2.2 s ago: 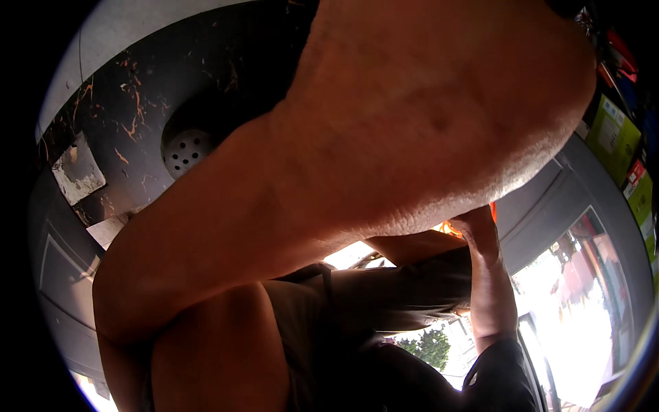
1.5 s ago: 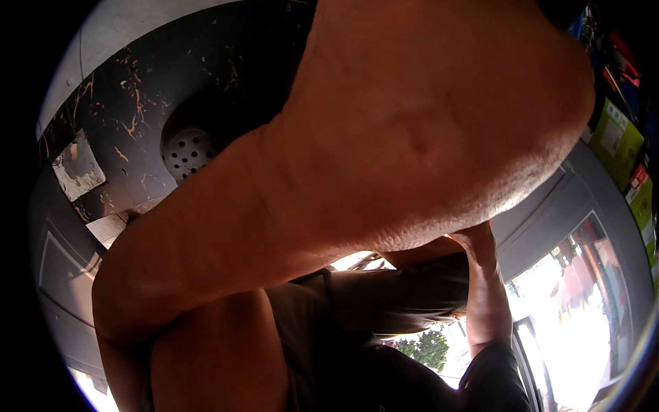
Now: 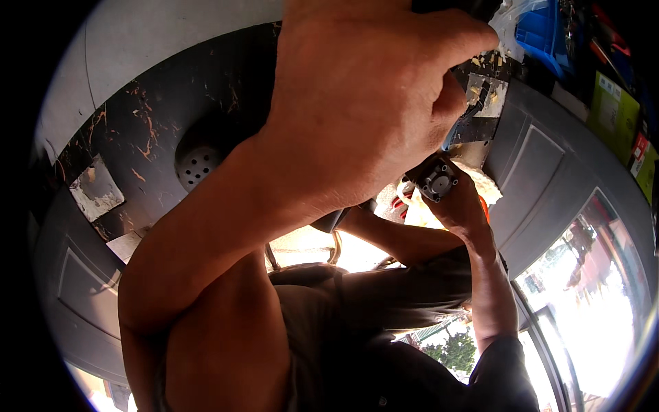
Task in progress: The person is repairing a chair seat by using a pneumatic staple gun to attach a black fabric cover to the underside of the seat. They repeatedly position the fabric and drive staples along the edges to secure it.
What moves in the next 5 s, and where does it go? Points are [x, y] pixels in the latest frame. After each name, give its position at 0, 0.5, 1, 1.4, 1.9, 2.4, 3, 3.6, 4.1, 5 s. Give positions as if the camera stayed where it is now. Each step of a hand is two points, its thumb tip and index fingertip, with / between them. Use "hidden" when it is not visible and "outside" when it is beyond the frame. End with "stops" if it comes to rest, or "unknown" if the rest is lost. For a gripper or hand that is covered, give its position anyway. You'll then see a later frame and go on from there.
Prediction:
black padded seat with cover: [445, 8] [460, 69] [459, 71] [455, 62] outside outside outside outside outside outside
gold pneumatic staple gun: [435, 178] [426, 178] [424, 180] [417, 174] [469, 159] [384, 116] [365, 108] [363, 110] [356, 103] [478, 222]
left hand: [479, 113]/outside [478, 121]/outside [472, 124]/outside [466, 96]/outside outside unknown
right hand: [418, 186]/[423, 165] [420, 192]/[426, 167] [416, 192]/[422, 171] [409, 194]/[416, 172] [451, 179]/[465, 158] [388, 130]/[400, 96] [379, 132]/[388, 86] [370, 133]/[389, 86] [370, 124]/[382, 84] [473, 239]/[497, 197]

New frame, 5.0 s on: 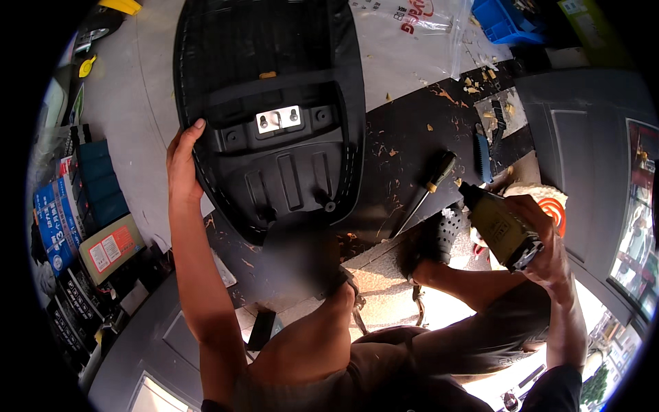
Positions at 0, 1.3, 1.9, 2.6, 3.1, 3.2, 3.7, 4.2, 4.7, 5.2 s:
black padded seat with cover: [271, 93] [302, 93] [291, 94] [295, 121] [298, 119] [297, 121] [303, 117] [297, 139] [296, 133] [294, 105]
gold pneumatic staple gun: [502, 229] [505, 198] [524, 178] [447, 188] [520, 125] [536, 127] [579, 157] [570, 163] [609, 153] [458, 159]
left hand: [199, 118]/[207, 116] [235, 151]/[227, 155] [295, 174]/[295, 182] [349, 182]/[357, 188] [400, 177]/[405, 187] [396, 181]/[402, 184] [365, 204]/[359, 166] [314, 236]/[332, 228] [289, 191]/[248, 181] [240, 135]/[209, 137]
right hand: [506, 247]/[508, 199] [508, 214]/[518, 170] [517, 210]/[536, 156] [447, 223]/[452, 195] [510, 159]/[517, 146] [520, 164]/[528, 147] [548, 185]/[555, 145] [544, 182]/[548, 148] [578, 167]/[587, 133] [481, 184]/[468, 125]

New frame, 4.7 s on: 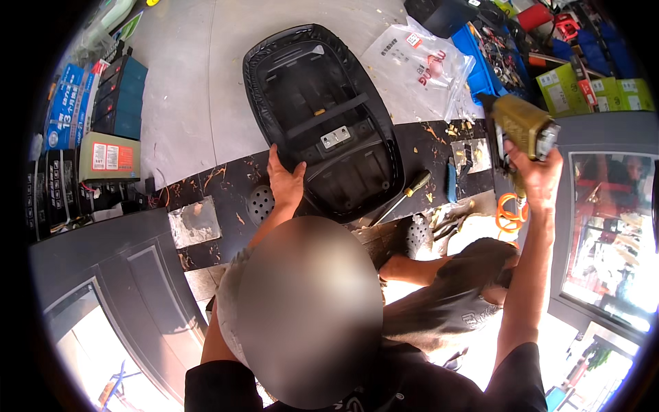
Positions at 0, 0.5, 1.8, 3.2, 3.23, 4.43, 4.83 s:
black padded seat with cover: [324, 122] [329, 102] [324, 99] [322, 62] [315, 67] [329, 94] [329, 96]
gold pneumatic staple gun: [523, 128] [442, 134] [422, 131] [410, 136] stops
left hand: [302, 164]/[272, 144] [282, 108]/[252, 102] [357, 39]/[350, 51] [232, 75]/[230, 69] [243, 78]/[237, 69] [367, 58]/[358, 52] [349, 65]/[305, 46]
right hand: [508, 145]/[517, 131] [450, 156]/[445, 124] [429, 150]/[428, 119] [373, 50]/[344, 17] [378, 50]/[356, 13] [355, 106]/[346, 130] [345, 105]/[335, 126]

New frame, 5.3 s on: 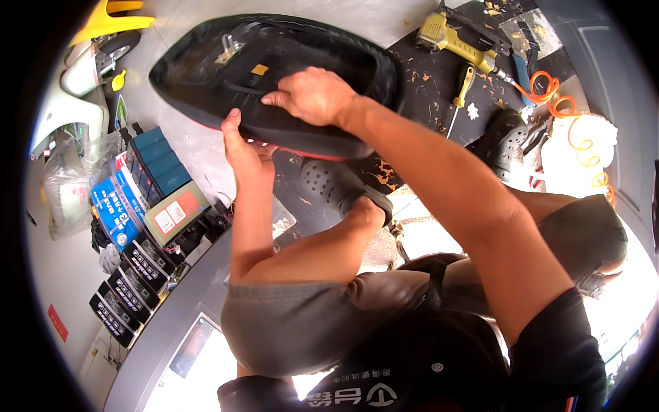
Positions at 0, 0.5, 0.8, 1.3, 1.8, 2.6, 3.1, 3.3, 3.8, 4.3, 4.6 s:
black padded seat with cover: [273, 80] [289, 88] [295, 83] [298, 79] [297, 77] [297, 78] [300, 79] [298, 79] [300, 78] stops
gold pneumatic staple gun: [448, 37] [448, 37] [448, 37] [448, 37] [448, 37] [448, 37] [448, 37] [448, 37] [448, 37] [452, 32] [476, 27]
left hand: [234, 112]/[247, 106] [275, 135]/[286, 131] [304, 129]/[275, 116] [331, 122]/[321, 114] [338, 112]/[317, 113] [359, 110]/[336, 113] [358, 109]/[337, 112] [356, 111]/[342, 108] [369, 112]/[356, 111] [373, 106]/[359, 108] [375, 101]/[361, 104]
right hand: [266, 103]/[289, 103] [293, 125]/[320, 117] [300, 123]/[318, 115] [308, 106]/[318, 100] [354, 113]/[367, 109] [385, 110]/[378, 101] [371, 109]/[368, 99] [366, 108]/[366, 98] [369, 105]/[369, 96] [466, 67]/[461, 28] [482, 47]/[484, 33]

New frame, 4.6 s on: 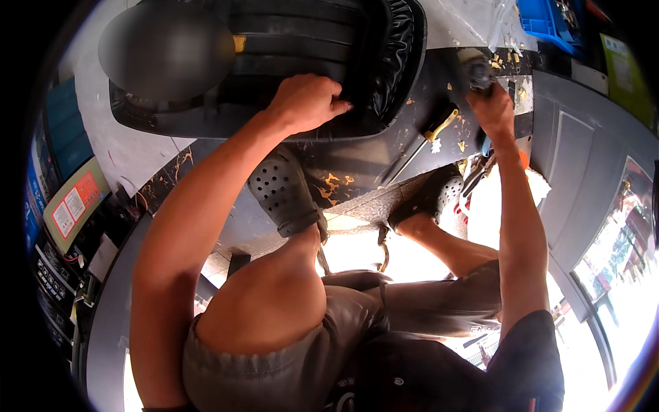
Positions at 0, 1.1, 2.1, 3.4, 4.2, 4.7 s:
black padded seat with cover: [270, 54] [256, 77] [264, 75] [255, 90] [253, 65] [251, 68]
gold pneumatic staple gun: [477, 72] [409, 118] [404, 124] [394, 118] [447, 125] [419, 78]
left hand: [347, 109]/[327, 105] [354, 103]/[338, 99] [356, 108]/[342, 101] [354, 104]/[342, 93] [363, 81]/[341, 82] [367, 74]/[345, 76]
right hand: [473, 92]/[480, 80] [401, 159]/[409, 151] [402, 156]/[415, 147] [408, 152]/[413, 134] [432, 158]/[439, 143] [418, 119]/[423, 111]

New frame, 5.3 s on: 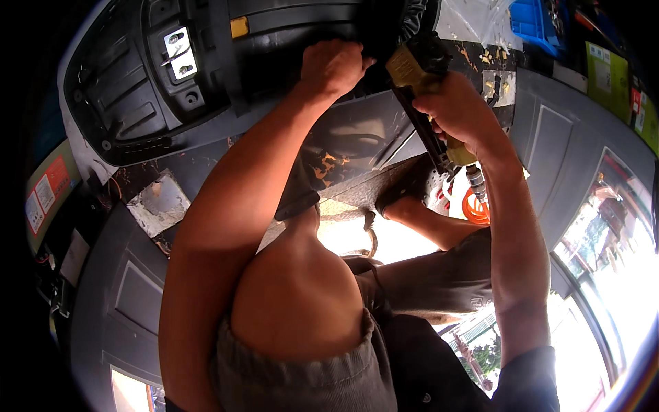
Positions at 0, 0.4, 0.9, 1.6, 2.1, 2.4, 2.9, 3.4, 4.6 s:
black padded seat with cover: [249, 46] [249, 45] [250, 47] [249, 46] [249, 47] [247, 46] [249, 48] [246, 53] [253, 22]
gold pneumatic staple gun: [418, 68] [429, 68] [409, 77] [443, 84] [415, 89] [455, 58] [411, 73] [403, 71] [517, 126]
left hand: [372, 61]/[355, 56] [372, 63]/[355, 58] [372, 60]/[355, 58] [374, 60]/[357, 59] [375, 60]/[355, 59] [374, 59]/[356, 56] [376, 59]/[357, 57] [375, 62]/[356, 62] [370, 43]/[336, 46]
right hand: [415, 105]/[422, 106] [418, 105]/[422, 103] [405, 111]/[416, 111] [421, 115]/[425, 113] [407, 121]/[412, 112] [428, 89]/[430, 80] [411, 104]/[418, 99] [407, 108]/[414, 107] [494, 148]/[490, 126]

